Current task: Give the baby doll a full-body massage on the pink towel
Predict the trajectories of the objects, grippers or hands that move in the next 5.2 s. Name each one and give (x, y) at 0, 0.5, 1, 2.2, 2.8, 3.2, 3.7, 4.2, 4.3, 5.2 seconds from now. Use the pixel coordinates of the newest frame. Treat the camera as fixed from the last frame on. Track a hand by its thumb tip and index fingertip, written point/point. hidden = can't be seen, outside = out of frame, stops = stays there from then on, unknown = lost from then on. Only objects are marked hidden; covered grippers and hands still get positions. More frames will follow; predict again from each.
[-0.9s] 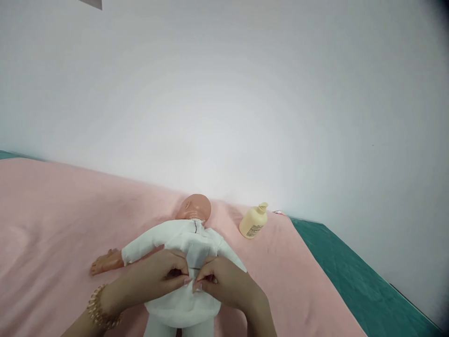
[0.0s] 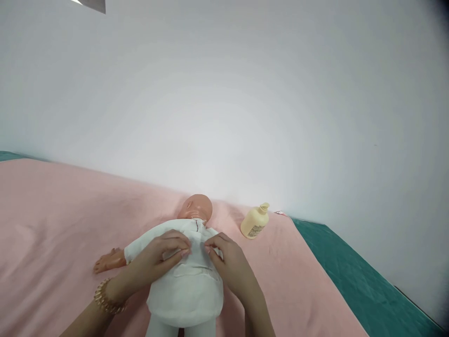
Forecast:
baby doll with white cloth body: (189, 265) (189, 265) (189, 265) (188, 264) (188, 265) (188, 265) (189, 263) (190, 261) (189, 261) (190, 256)
left hand: (186, 250)/(189, 257) (188, 251)/(196, 245) (189, 251)/(196, 241) (185, 313)/(198, 306) (175, 320)/(190, 315) (178, 303)/(190, 299) (181, 287)/(190, 286) (181, 286)/(191, 281) (184, 282)/(193, 280) (187, 252)/(195, 240)
right hand: (210, 249)/(203, 251) (204, 249)/(196, 246) (201, 244)/(196, 237) (194, 326)/(184, 299) (193, 320)/(181, 313) (197, 301)/(186, 298) (202, 281)/(188, 292) (204, 277)/(190, 287) (203, 274)/(190, 284) (204, 241)/(197, 241)

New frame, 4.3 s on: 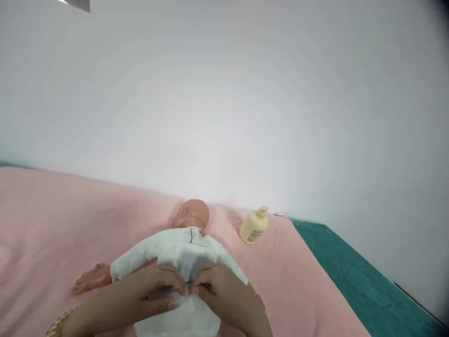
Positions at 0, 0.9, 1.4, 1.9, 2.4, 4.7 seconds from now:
left hand: (177, 302)/(187, 297) (182, 264)/(190, 250) (183, 266)/(191, 247) (182, 264)/(191, 245) (180, 263)/(189, 240) (174, 318)/(188, 305)
right hand: (199, 289)/(184, 303) (200, 251)/(193, 251) (197, 251)/(191, 251) (195, 249)/(190, 245) (195, 248)/(191, 241) unknown

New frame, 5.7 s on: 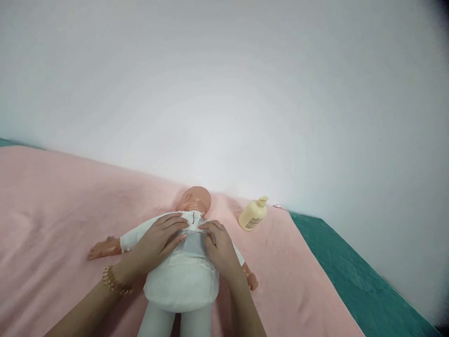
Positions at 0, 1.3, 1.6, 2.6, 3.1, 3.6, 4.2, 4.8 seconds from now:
right hand: (209, 238)/(197, 230) (198, 230)/(194, 222) (197, 231)/(192, 223) (198, 298)/(181, 313) (197, 280)/(182, 299) (202, 267)/(181, 278) (202, 261)/(183, 270) (206, 237)/(194, 234)

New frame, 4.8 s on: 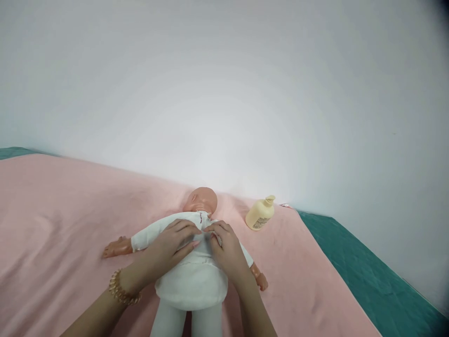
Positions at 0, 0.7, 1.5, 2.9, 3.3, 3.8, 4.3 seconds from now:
left hand: (196, 242)/(202, 236) (196, 238)/(200, 228) (193, 236)/(197, 226) unknown
right hand: (214, 237)/(203, 234) (209, 231)/(202, 229) (205, 230)/(203, 223) (212, 285)/(196, 300) (209, 277)/(197, 294) (212, 265)/(199, 277) (213, 265)/(197, 275)

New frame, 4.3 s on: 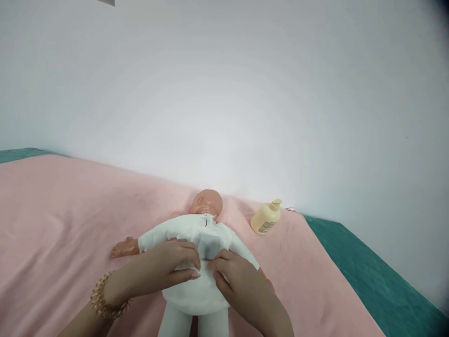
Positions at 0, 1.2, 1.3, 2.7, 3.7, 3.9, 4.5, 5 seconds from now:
left hand: (198, 272)/(202, 277) (198, 239)/(201, 235) (198, 237)/(201, 233) (198, 240)/(201, 227) unknown
right hand: (220, 270)/(204, 279) (212, 240)/(206, 236) (212, 238)/(207, 234) (208, 235)/(205, 228) (216, 303)/(195, 306) (219, 296)/(199, 306) (219, 284)/(204, 297) (219, 273)/(197, 284)

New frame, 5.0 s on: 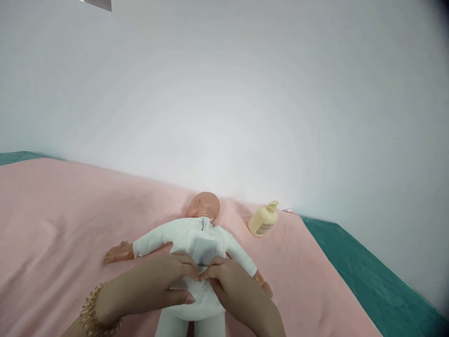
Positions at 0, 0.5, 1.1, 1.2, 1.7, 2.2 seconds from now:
left hand: (188, 300)/(202, 291) (190, 293)/(203, 282) (194, 250)/(202, 241) (195, 250)/(202, 240) (195, 245)/(200, 235) (194, 240)/(199, 235)
right hand: (215, 277)/(193, 288) (214, 271)/(192, 279) (215, 246)/(203, 241) (213, 245)/(202, 241) (213, 243)/(205, 236) (210, 241)/(202, 235)

